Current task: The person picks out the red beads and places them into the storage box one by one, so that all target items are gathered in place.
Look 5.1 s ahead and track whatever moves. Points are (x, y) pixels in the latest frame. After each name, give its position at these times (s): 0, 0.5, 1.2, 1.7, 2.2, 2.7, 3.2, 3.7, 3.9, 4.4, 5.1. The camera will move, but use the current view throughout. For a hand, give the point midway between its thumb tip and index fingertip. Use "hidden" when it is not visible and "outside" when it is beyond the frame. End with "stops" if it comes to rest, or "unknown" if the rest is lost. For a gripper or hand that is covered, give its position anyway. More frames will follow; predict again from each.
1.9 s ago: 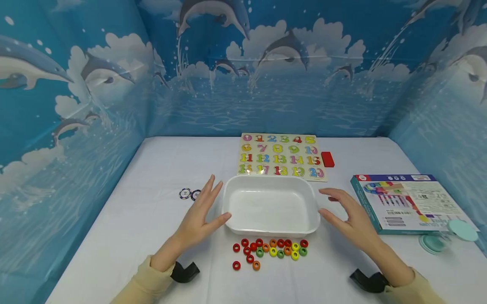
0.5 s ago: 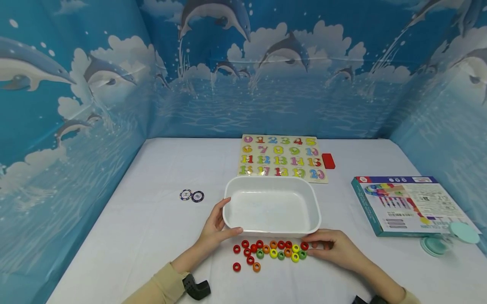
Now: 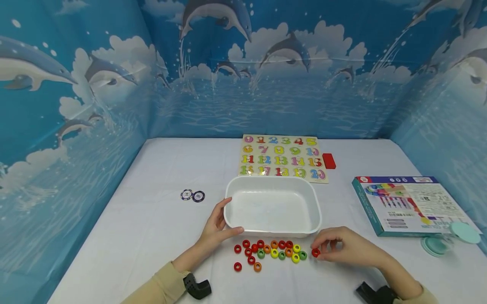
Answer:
red bead: (315, 253) (263, 186) (238, 204) (239, 198) stops
red bead: (289, 245) (289, 245) (289, 245) (289, 245) (289, 245) (289, 245) (289, 244) (289, 242) (290, 242) (284, 226) (247, 192)
right hand: (321, 249) (272, 187) (245, 204) (250, 189) (288, 225) (299, 245) (297, 241) (296, 243) (297, 244) (291, 226) (252, 191)

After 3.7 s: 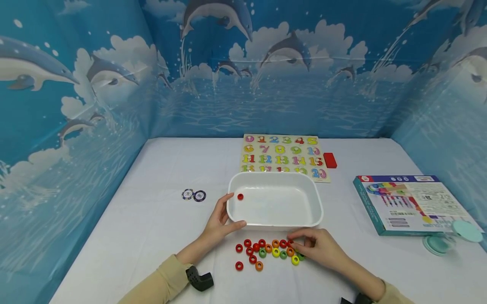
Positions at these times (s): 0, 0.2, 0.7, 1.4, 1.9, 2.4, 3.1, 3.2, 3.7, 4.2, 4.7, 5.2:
red bead: (290, 241) (291, 241) (286, 225) (248, 192) (247, 196) stops
red bead: (283, 244) (283, 244) (283, 244) (283, 244) (283, 244) (283, 244) (283, 244) (283, 243) (283, 244) (285, 242) (287, 218) (266, 179)
right hand: (297, 242) (298, 243) (292, 225) (253, 190) (252, 192) (278, 199) (292, 244) (290, 244) (288, 244) (289, 244) (294, 220) (273, 180)

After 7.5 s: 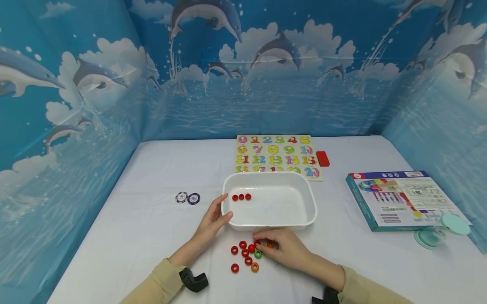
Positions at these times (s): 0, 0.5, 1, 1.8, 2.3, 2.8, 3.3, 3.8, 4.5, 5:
red bead: (257, 242) (257, 245) (264, 220) (248, 186) (251, 194) stops
red bead: (252, 248) (252, 248) (252, 248) (252, 248) (252, 248) (252, 248) (252, 248) (252, 248) (257, 248) (260, 228)
right hand: (261, 243) (262, 246) (271, 220) (256, 184) (258, 193) (261, 187) (267, 238) (264, 246) (264, 248) (267, 228)

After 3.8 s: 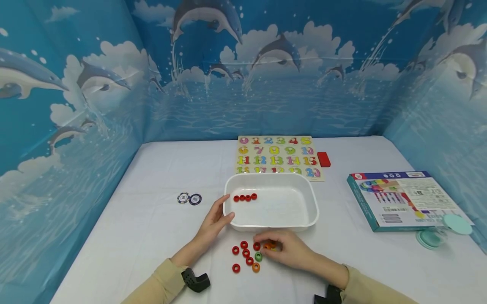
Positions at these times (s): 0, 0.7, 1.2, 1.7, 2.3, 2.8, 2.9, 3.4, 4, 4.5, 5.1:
red bead: (256, 247) (257, 247) (260, 227) (253, 177) (259, 194) stops
right hand: (265, 246) (265, 248) (268, 228) (262, 178) (266, 195) (266, 193) (266, 190) (259, 229) (249, 243) (249, 246) (252, 248)

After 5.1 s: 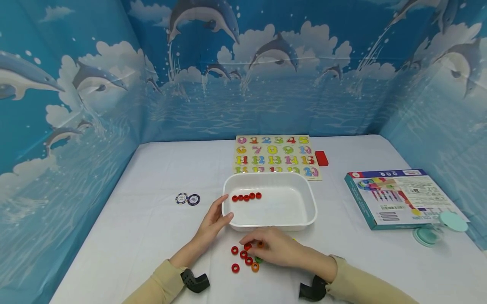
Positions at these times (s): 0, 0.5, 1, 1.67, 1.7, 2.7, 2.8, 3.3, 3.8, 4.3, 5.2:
red bead: (247, 247) (246, 202) (241, 195) (241, 204) stops
red bead: (243, 254) (243, 254) (243, 254) (243, 254) (243, 254) (243, 254) (243, 254) (244, 253) (245, 253) (245, 208) (246, 201)
right hand: (251, 248) (251, 204) (247, 194) (246, 199) (246, 198) (252, 254) (250, 253) (248, 255) (248, 255) (252, 210) (252, 200)

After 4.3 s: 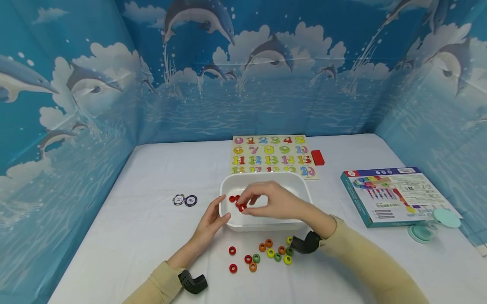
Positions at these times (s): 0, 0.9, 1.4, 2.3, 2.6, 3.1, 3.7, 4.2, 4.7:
red bead: (248, 259) (248, 259) (248, 259) (248, 259) (248, 259) (249, 256) (249, 225) (245, 196) (247, 202)
right hand: (249, 210) (249, 200) (247, 192) (250, 254) (249, 257) (250, 258) (253, 228) (252, 197) (254, 202)

